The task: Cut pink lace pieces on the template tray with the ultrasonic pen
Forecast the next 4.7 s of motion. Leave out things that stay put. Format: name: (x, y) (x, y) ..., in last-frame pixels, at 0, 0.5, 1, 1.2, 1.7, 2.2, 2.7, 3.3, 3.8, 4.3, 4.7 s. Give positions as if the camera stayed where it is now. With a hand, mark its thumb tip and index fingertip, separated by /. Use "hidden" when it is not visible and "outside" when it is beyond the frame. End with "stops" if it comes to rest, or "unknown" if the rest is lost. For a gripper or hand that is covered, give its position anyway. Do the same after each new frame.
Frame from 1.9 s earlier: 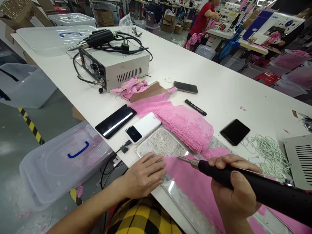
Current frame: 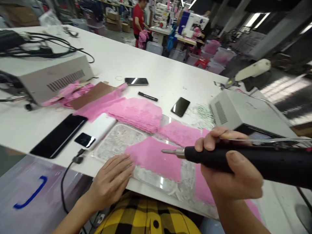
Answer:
black ultrasonic cutting pen: (253, 158) outside (290, 187) (283, 183) (287, 184) (283, 183) (288, 191) (287, 191) (290, 198) outside outside
left hand: (129, 173)/(139, 169) (211, 199)/(213, 194) (223, 206)/(219, 193) (223, 207)/(219, 194) (222, 206)/(219, 194) (221, 205)/(220, 193) (218, 224)/(210, 206) (210, 215)/(207, 202) (208, 216)/(205, 203) (207, 189)/(210, 178) (207, 188)/(207, 174)
right hand: (226, 150)/(224, 141) (284, 185)/(285, 177) (268, 175)/(266, 168) (267, 175)/(266, 168) (267, 176)/(267, 168) (257, 171)/(260, 167) (272, 184)/(269, 176) (269, 183)/(266, 177) (272, 190)/(264, 184) outside (292, 188)/(292, 181)

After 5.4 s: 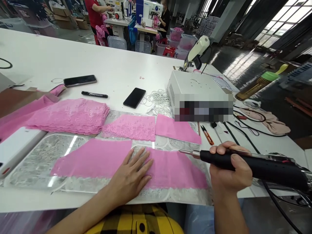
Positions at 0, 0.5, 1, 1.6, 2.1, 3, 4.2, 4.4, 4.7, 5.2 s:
black ultrasonic cutting pen: (252, 166) (250, 169) (245, 167) (263, 175) (258, 171) (276, 185) (298, 201) outside outside outside
right hand: (230, 157)/(231, 152) (230, 161)/(231, 155) (223, 157)/(224, 153) (241, 164)/(243, 159) (233, 160)/(236, 157) (251, 173)/(252, 166) (267, 186)/(268, 180) (290, 200)/(287, 192) (293, 207)/(292, 199) (292, 206)/(290, 198)

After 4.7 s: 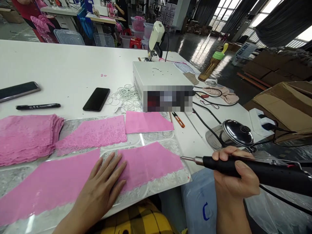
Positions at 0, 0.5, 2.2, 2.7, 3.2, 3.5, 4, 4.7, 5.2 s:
black ultrasonic cutting pen: (257, 173) (257, 172) hidden (187, 173) hidden hidden hidden hidden hidden
lined pink lace panel: (50, 185) (50, 185) (50, 185) (50, 185) (47, 192) (44, 196) (40, 205) outside outside
lined pink lace panel: (145, 163) (145, 163) (147, 158) (134, 170) (60, 193) (47, 203) (42, 200) outside outside
left hand: (122, 178)/(127, 161) (122, 178)/(128, 161) (181, 179)/(177, 175) (132, 143)/(137, 142) outside outside outside outside outside

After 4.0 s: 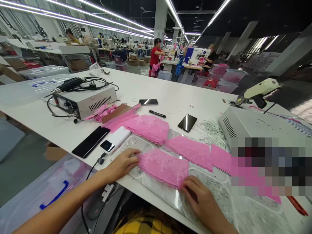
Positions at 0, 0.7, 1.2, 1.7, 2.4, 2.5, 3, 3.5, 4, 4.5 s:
lined pink lace panel: (163, 169) (146, 120) (152, 117) (145, 124) (150, 124) (150, 124) (150, 124) hidden hidden hidden
lined pink lace panel: (163, 166) (148, 119) (153, 116) (147, 124) stops
sheer pink lace piece: (191, 151) (191, 151) (191, 151) (191, 151) (189, 148) (187, 146) (172, 167) (175, 173) stops
sheer pink lace piece: hidden hidden hidden hidden hidden hidden (193, 150) (188, 146) (187, 145) (190, 146)
left hand: (137, 163)/(138, 165) (137, 113)/(138, 108) (139, 107)/(139, 104) (131, 120)/(132, 120) (173, 142)/(172, 145) (174, 138)/(174, 143) (148, 164)/(146, 169) (173, 148)/(174, 145) (177, 144)/(177, 139) (174, 148)/(172, 148)
right hand: (184, 186)/(181, 191) (168, 117)/(169, 121) (167, 111)/(168, 116) (166, 133)/(164, 134) (190, 159)/(190, 152) (191, 156)/(190, 150) (191, 187)/(182, 186) (185, 154)/(186, 155) (188, 151)/(192, 158) (189, 152)/(193, 158)

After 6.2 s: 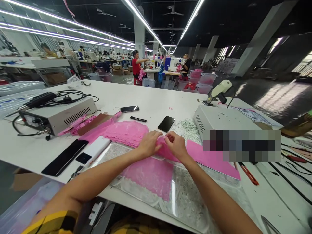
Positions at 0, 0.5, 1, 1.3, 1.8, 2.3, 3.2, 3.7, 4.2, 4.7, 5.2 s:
sheer pink lace piece: (165, 146) (181, 148) (217, 172) (217, 192) (217, 194) (212, 197) (209, 199) stops
plain pink fabric piece: hidden hidden hidden hidden hidden hidden hidden (206, 158) (210, 196) (208, 199) (212, 202)
plain pink fabric piece: (211, 159) (211, 159) (211, 159) (211, 159) (211, 159) (211, 159) (210, 158) (207, 156) (211, 193) (210, 195) (213, 198)
left hand: (161, 142)/(162, 138) (182, 161)/(172, 155) (191, 175)/(192, 176) (194, 199)/(196, 195) (193, 196)/(190, 198) (181, 197)/(189, 203) (194, 156)/(194, 151) (197, 153)/(195, 153) (187, 195)/(186, 199) (186, 200)/(183, 203) (181, 206)/(182, 204)
right hand: (165, 138)/(165, 140) (184, 134)/(183, 138) (249, 177)/(246, 184) (248, 210)/(251, 220) (252, 216)/(256, 228) (250, 217)/(250, 224) (233, 174)/(230, 176) (216, 167)/(213, 165) (233, 215)/(225, 208) (225, 221)/(218, 213) (213, 215)/(209, 215)

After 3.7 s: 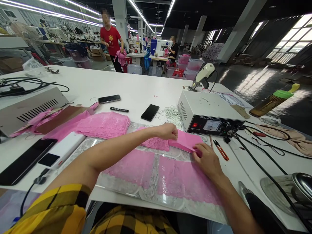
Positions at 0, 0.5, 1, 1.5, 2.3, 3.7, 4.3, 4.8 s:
plain pink fabric piece: (186, 143) (187, 177) (186, 179) (189, 181) stops
plain pink fabric piece: (186, 141) (185, 176) (185, 177) (187, 179) (187, 178) (117, 169) (128, 169) (126, 167)
left hand: (177, 140)/(175, 140) (165, 181)/(164, 185) (164, 186)/(162, 189) (159, 193)/(160, 190) (161, 184)/(162, 189) (128, 155)/(129, 162) (129, 157)/(130, 160) (124, 157)/(128, 158)
right hand: (194, 150)/(192, 148) (205, 191)/(198, 187) (197, 198)/(192, 192) (188, 195)/(184, 195) (182, 195)/(180, 189) (135, 159)/(130, 157) (153, 158)/(153, 161) (153, 155)/(153, 159)

